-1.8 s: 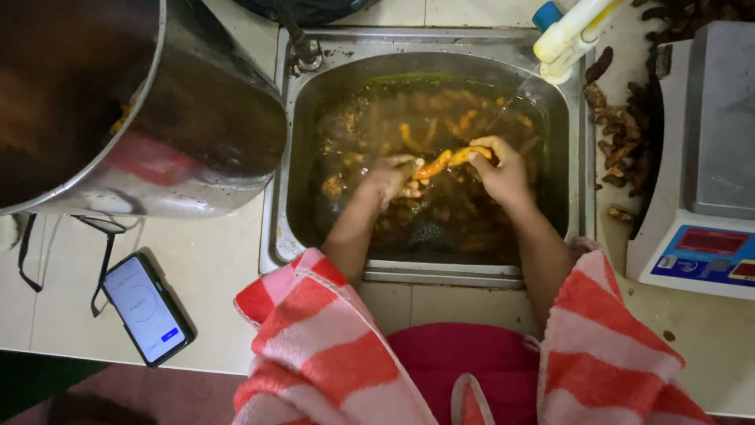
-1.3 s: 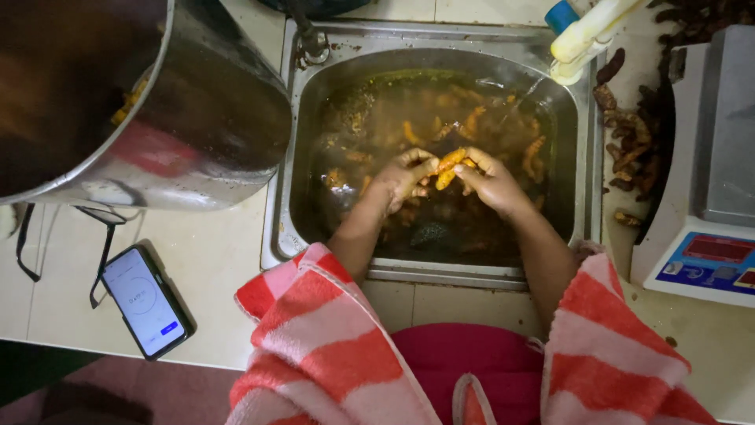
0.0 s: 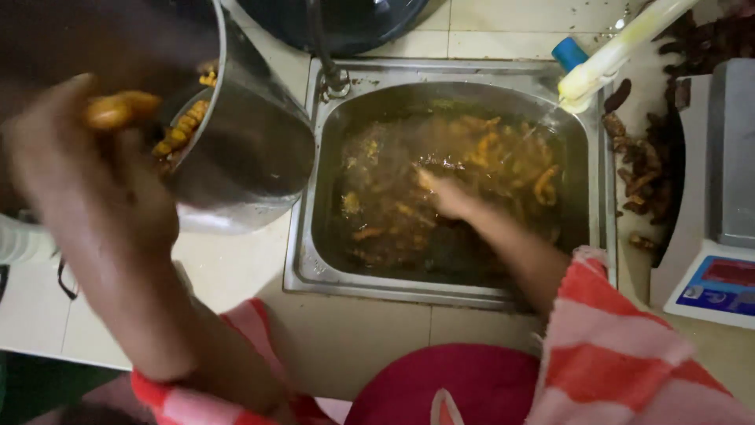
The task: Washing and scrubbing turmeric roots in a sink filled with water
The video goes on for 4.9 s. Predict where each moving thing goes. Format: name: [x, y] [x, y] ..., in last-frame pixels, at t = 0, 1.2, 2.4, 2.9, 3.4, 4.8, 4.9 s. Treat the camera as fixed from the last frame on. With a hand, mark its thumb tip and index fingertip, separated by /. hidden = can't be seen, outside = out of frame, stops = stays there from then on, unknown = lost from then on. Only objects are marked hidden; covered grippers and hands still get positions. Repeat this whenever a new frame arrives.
small bunch of turmeric roots: hidden [482, 187] [499, 174] [510, 176] [503, 188] [443, 150] [400, 121]
dark scouring pad: hidden [468, 196] [522, 191] [432, 165] hidden hidden hidden
left hand: [121, 136]/[84, 83] [479, 199]/[449, 192] [523, 202]/[523, 192] [435, 173]/[422, 147] [484, 205]/[485, 196] [432, 181]/[421, 159] [404, 169]/[394, 142]
right hand: [434, 197]/[415, 168] [489, 179]/[485, 182] [512, 159]/[507, 177] [529, 158]/[517, 158] [494, 183]/[489, 188] [470, 137]/[459, 128] [452, 150]/[447, 142]

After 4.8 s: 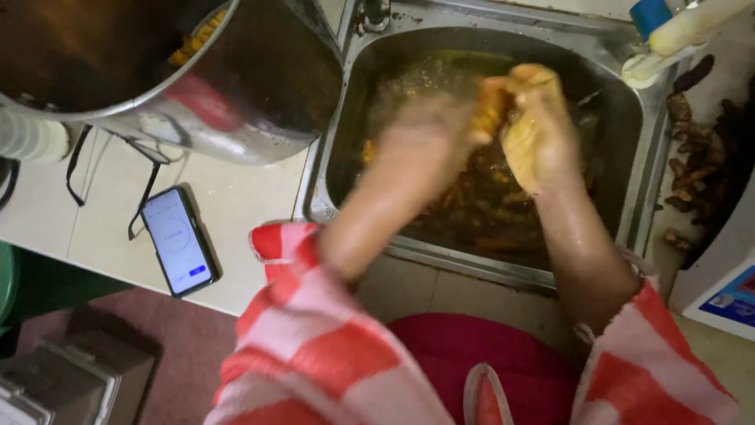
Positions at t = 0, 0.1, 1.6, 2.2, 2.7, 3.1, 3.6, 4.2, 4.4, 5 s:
small bunch of turmeric roots: [492, 106] [457, 59] hidden hidden hidden hidden hidden hidden hidden hidden
handful of turmeric roots: hidden hidden [525, 152] [528, 150] [500, 153] [504, 153] [498, 153] [511, 166] [509, 156] [507, 157]
dark scouring pad: hidden hidden hidden hidden hidden hidden hidden [500, 141] [490, 113] [496, 124]
left hand: [474, 140]/[465, 113] [450, 119]/[445, 84] [525, 140]/[518, 129] [469, 170]/[456, 153] [464, 131]/[450, 122] [480, 123]/[490, 135] [409, 174]/[410, 159] [509, 150]/[492, 140] [501, 113]/[483, 117] [473, 119]/[457, 113]
right hand: [525, 96]/[514, 84] [498, 110]/[494, 101] [534, 122]/[505, 121] [514, 147]/[517, 142] [483, 151]/[490, 150] [505, 132]/[495, 148] [481, 160]/[489, 160] [493, 163]/[488, 168] [499, 147]/[489, 158] [497, 149]/[493, 163]

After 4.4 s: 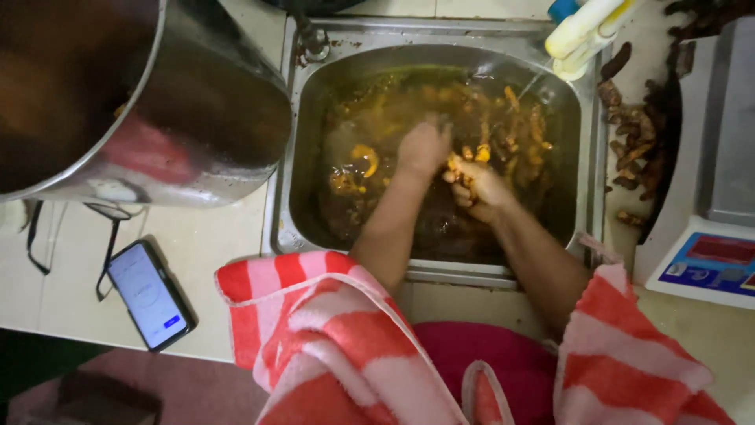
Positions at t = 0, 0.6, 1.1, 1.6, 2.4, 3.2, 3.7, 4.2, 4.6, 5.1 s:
handful of turmeric roots: [466, 164] [464, 165] [476, 158] [474, 159] [467, 162] [461, 167] [471, 156] [475, 161] [480, 161] [487, 166]
dark scouring pad: [444, 124] [450, 134] [455, 144] [451, 159] [446, 149] [430, 145] [445, 132] [459, 134] [469, 135] [473, 136]
left hand: [453, 123]/[438, 128] [426, 133]/[411, 128] [446, 162]/[449, 155] [452, 160]/[453, 155] [436, 151]/[435, 141] [441, 150]/[435, 146] [445, 141]/[441, 130] [454, 160]/[445, 156] [464, 145]/[456, 138] [472, 154]/[468, 145]
right hand: [454, 157]/[447, 168] [453, 159]/[452, 172] [459, 155]/[461, 169] [452, 171]/[456, 163] [452, 174]/[454, 170] [454, 154]/[456, 177] [452, 152]/[461, 157] [459, 156]/[463, 164] [475, 138]/[470, 144] [499, 131]/[485, 137]

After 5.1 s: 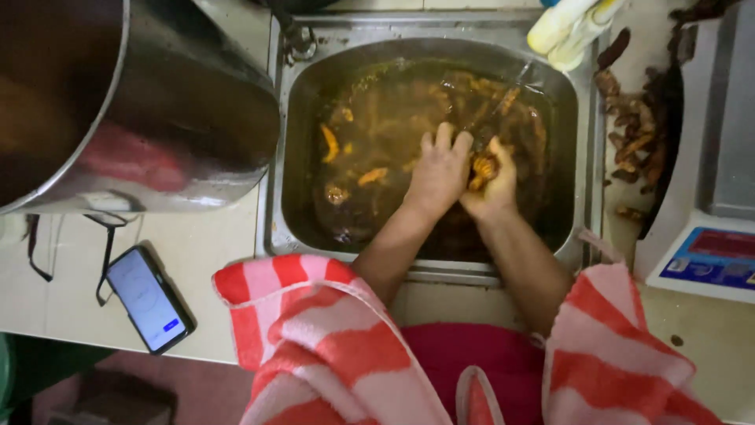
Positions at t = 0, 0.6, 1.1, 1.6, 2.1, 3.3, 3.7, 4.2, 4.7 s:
handful of turmeric roots: [483, 169] [482, 164] [498, 152] [467, 155] [483, 165] [492, 161] [481, 163] [455, 160] [467, 158]
dark scouring pad: [468, 138] [473, 140] [491, 157] [479, 161] [468, 166] hidden [443, 146] [417, 140] [433, 145]
left hand: [468, 156]/[463, 147] [463, 145]/[464, 138] [482, 154]/[480, 132] [440, 137]/[430, 130] [468, 167]/[466, 154] [481, 158]/[480, 134] [459, 159]/[444, 139] [427, 137]/[414, 141] [439, 145]/[433, 141]
right hand: [494, 133]/[480, 139] [473, 149]/[465, 143] [483, 146]/[481, 152] [444, 157]/[447, 147] [464, 131]/[461, 144] [475, 149]/[462, 123] [475, 130]/[478, 126] [439, 163]/[447, 155] [449, 156]/[449, 170]

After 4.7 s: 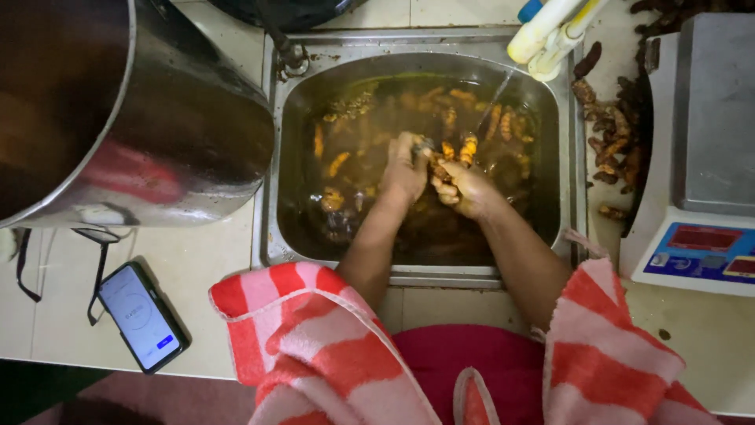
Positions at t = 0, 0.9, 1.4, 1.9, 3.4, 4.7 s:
handful of turmeric roots: [454, 161] [460, 158] [465, 154] [469, 154] [443, 166] [447, 167]
dark scouring pad: [421, 149] [434, 158] [441, 159] [447, 151] [419, 147] [424, 163]
left hand: [427, 149]/[421, 145] [435, 160]/[438, 155] [443, 159]/[446, 153] [449, 153]/[453, 147] [424, 154]/[417, 143] [431, 163]/[430, 160]
right hand: [437, 159]/[438, 172] [438, 161]/[438, 168] [440, 156]/[444, 163] [446, 148]/[449, 160] [431, 193]/[432, 178] [426, 175]/[433, 165]

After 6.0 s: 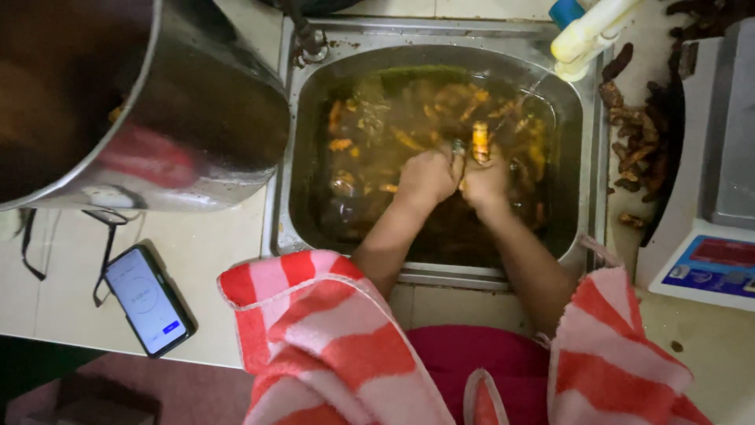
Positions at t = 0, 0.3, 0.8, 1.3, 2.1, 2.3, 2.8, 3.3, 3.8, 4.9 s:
handful of turmeric roots: [479, 145] [439, 185] [503, 127] [529, 130] [483, 144] [487, 150] [481, 147] [491, 125] [492, 137] [464, 162]
dark scouring pad: [457, 149] [457, 154] [458, 163] [415, 143] [412, 150] [411, 152] [409, 156] hidden hidden hidden
thick ridged turmeric root: hidden hidden hidden hidden hidden hidden [453, 145] [447, 158] [436, 169] [433, 156]
left hand: [463, 159]/[444, 167] [435, 157]/[439, 165] [467, 156]/[456, 155] [425, 144]/[419, 141] [465, 149]/[449, 136] [437, 155]/[433, 142] [473, 150]/[461, 139] [455, 139]/[462, 129] [444, 115]/[447, 165] [457, 143]/[446, 139]
right hand: [471, 144]/[472, 150] [444, 174]/[441, 160] [479, 124]/[490, 125] [514, 116]/[517, 127] [468, 134]/[457, 132] [475, 166]/[485, 155] [482, 131]/[468, 157] [493, 126]/[485, 128] [508, 125]/[480, 145] [465, 165]/[456, 158]

